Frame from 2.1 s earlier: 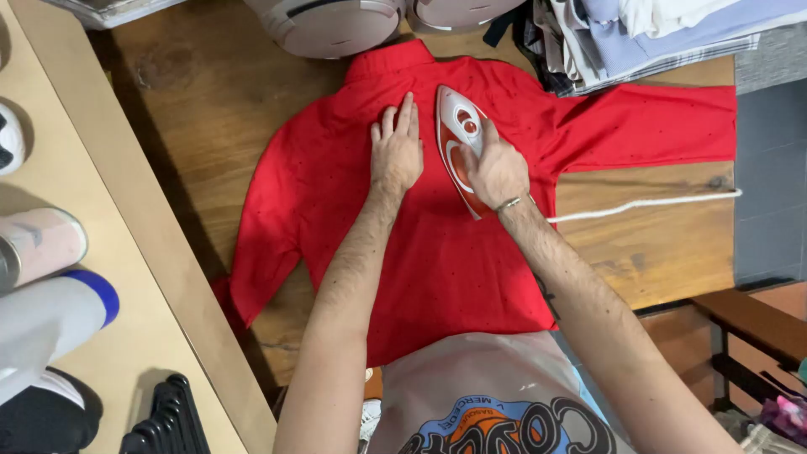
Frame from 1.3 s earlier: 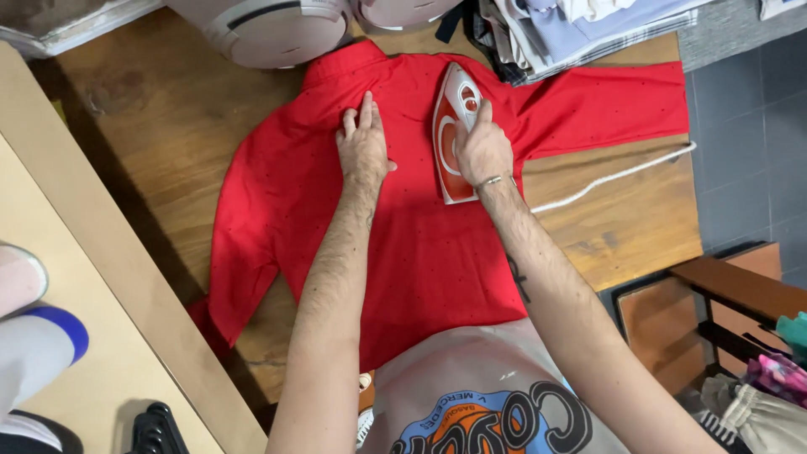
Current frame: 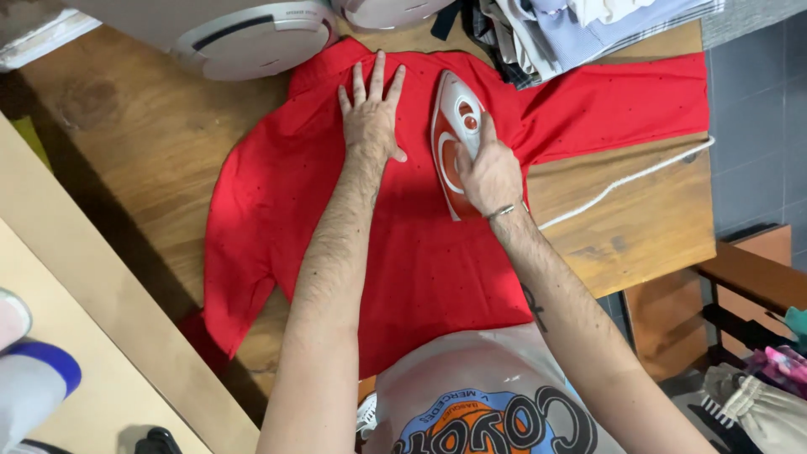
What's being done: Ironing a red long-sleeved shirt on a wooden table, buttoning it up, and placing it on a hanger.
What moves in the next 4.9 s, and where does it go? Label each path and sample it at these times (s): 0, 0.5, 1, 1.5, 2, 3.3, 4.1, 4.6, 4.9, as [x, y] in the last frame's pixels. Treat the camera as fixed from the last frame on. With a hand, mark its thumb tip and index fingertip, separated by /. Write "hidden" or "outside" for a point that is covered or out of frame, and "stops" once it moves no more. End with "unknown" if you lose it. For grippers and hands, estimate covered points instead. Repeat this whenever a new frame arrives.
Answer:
white and orange steam iron: [462, 146] [447, 142] [416, 123] [431, 193] [413, 181] [504, 242] [473, 188] [459, 171] [433, 181]
left hand: [405, 164]/[401, 66] [389, 188]/[372, 107] [392, 211]/[367, 163] [375, 212]/[359, 166] [346, 206]/[350, 158] [422, 275]/[411, 237] [451, 308]/[442, 259] stops
right hand: [459, 146]/[485, 117] [447, 148]/[464, 114] [413, 125]/[428, 85] [428, 211]/[439, 174] [411, 194]/[417, 153] [501, 233]/[518, 208] [471, 172]/[483, 151] [452, 159]/[464, 129] [426, 174]/[432, 142]

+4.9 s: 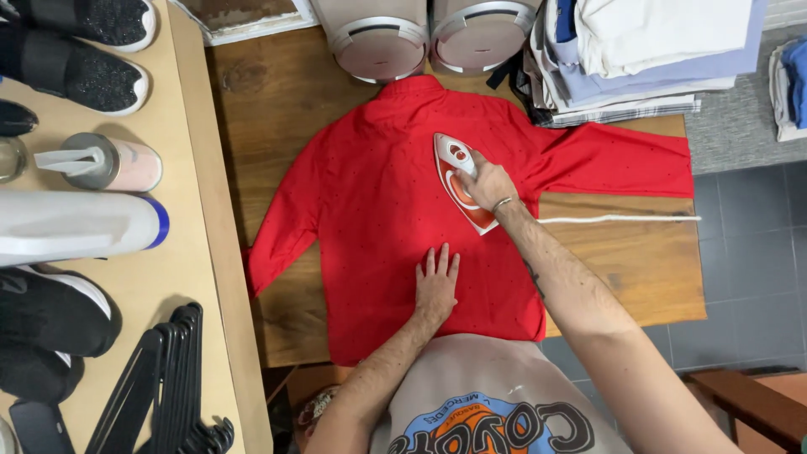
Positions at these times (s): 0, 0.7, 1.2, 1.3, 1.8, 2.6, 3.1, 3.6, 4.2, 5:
white and orange steam iron: [464, 182] [461, 172] [485, 164] [486, 161] [486, 174] [466, 160] [469, 179] [484, 237] [513, 259] [491, 230]
left hand: [454, 302]/[458, 256] [453, 301]/[457, 256] [453, 304]/[456, 260] [454, 304]/[456, 260] [452, 302]/[455, 258] [450, 304]/[456, 260] [454, 302]/[457, 256] [449, 301]/[453, 253] [427, 265]/[432, 228] [418, 296]/[425, 264]
right hand: [460, 171]/[469, 153] [459, 161]/[470, 144] [483, 148]/[502, 139] [485, 142]/[506, 134] [486, 160]/[506, 149] [463, 143]/[473, 131] [462, 167]/[472, 149] [478, 228]/[489, 207] [514, 253]/[532, 236] [489, 223]/[498, 201]

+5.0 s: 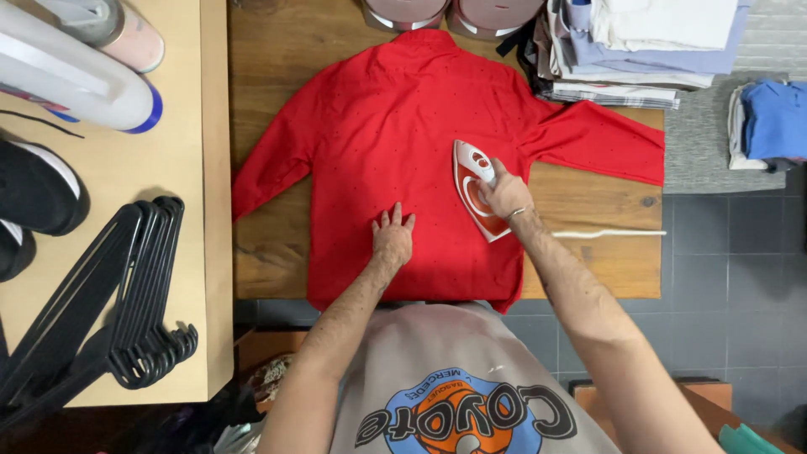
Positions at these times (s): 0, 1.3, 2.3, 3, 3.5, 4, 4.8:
white and orange steam iron: [480, 189] [462, 245] [497, 258] [486, 214] [500, 226] [505, 274] [502, 231]
left hand: [401, 246]/[411, 217] [399, 209]/[390, 199] [418, 279]/[402, 271] [418, 288]/[402, 272] [412, 275]/[396, 264] [400, 272]/[386, 268] [408, 274]/[393, 267]
right hand: [480, 181]/[491, 163] [470, 261]/[469, 238] [497, 258]/[507, 238] [488, 205]/[503, 192] [505, 219]/[519, 210] [496, 267]/[503, 276] [502, 216]/[500, 231]

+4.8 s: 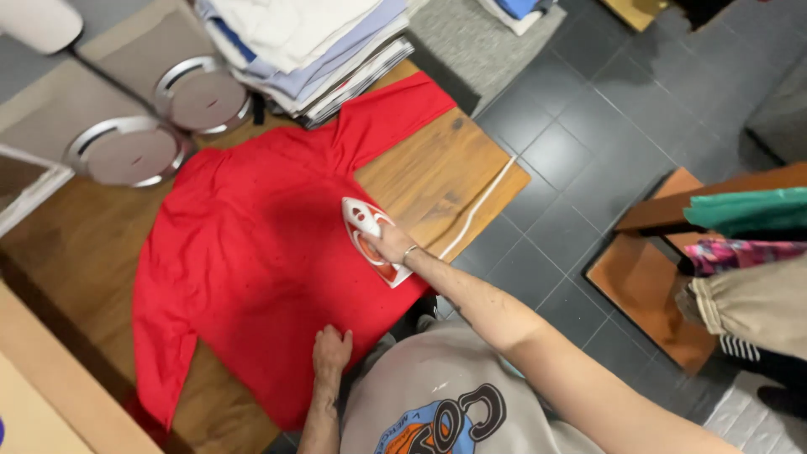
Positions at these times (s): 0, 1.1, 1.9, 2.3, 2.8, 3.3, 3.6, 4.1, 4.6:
white and orange steam iron: [375, 240] [376, 246] [433, 227] [309, 237] [276, 322] [250, 273] [234, 254] [211, 270] [212, 255]
left hand: [349, 330]/[336, 336] [349, 325]/[333, 326] [359, 333]/[353, 338] [354, 333]/[354, 334] [248, 343]/[245, 338] [272, 338]/[263, 340] [272, 340]/[261, 338] [202, 314]/[184, 301] [205, 314]/[178, 305]
right hand: [361, 232]/[376, 240] [369, 243]/[384, 251] [447, 229]/[457, 230] [329, 230]/[334, 234] [272, 316]/[281, 319] [237, 264]/[251, 268] [213, 250]/[231, 252] [200, 275]/[223, 269] [194, 257]/[223, 252]

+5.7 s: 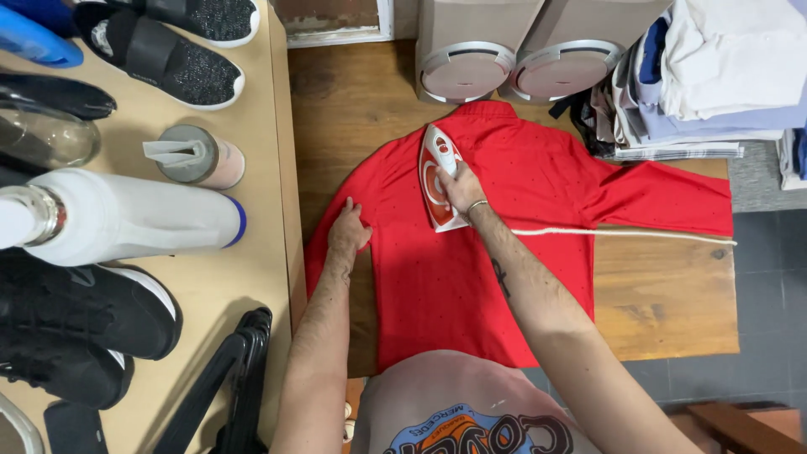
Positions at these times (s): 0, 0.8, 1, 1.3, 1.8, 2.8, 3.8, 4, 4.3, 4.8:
white and orange steam iron: [441, 178] [421, 208] [420, 233] [420, 233] [427, 273] [425, 353] [432, 371] [441, 378] [486, 377] [542, 330]
left hand: [370, 229]/[359, 205] [379, 233]/[359, 206] [374, 237]/[355, 204] [371, 238]/[355, 207] [370, 224]/[366, 209] [427, 269]/[420, 263] [407, 264]/[386, 252] [407, 260]/[388, 249] [406, 265]/[389, 251] [452, 328]/[460, 307]
right hand: [434, 167]/[449, 173] [408, 208]/[424, 204] [414, 238]/[425, 237] [411, 236]/[424, 215] [428, 281]/[422, 256] [421, 376]/[417, 344] [426, 396]/[421, 362] [436, 408]/[426, 379] [494, 395]/[493, 362] [546, 337]/[550, 313]

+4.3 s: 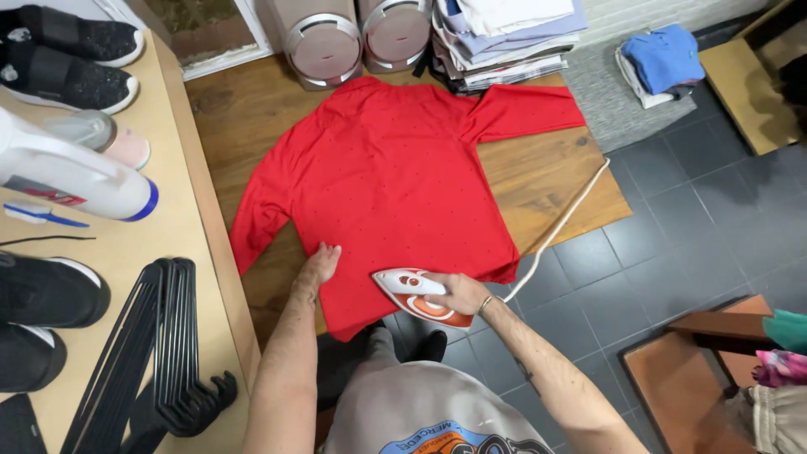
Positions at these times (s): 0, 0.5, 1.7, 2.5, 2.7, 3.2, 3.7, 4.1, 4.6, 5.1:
white and orange steam iron: [422, 296] [466, 250] [427, 169] [575, 155] [588, 156] [574, 164] [574, 172] [579, 167] stops
left hand: [342, 243]/[327, 241] [392, 279]/[395, 259] [432, 287]/[430, 254] [442, 289]/[424, 252] [440, 287]/[421, 250] [442, 285]/[425, 252] [438, 283]/[425, 254] [441, 278]/[426, 251] [444, 277]/[430, 252] [329, 244]/[304, 229]
right hand: [424, 298]/[421, 277] [461, 244]/[463, 229] [422, 157]/[431, 152] [585, 164]/[596, 159] [592, 163]/[603, 157] [576, 172]/[587, 167] [571, 180]/[584, 175] [578, 222]/[587, 222] [481, 240]/[476, 245] [469, 239]/[465, 243]

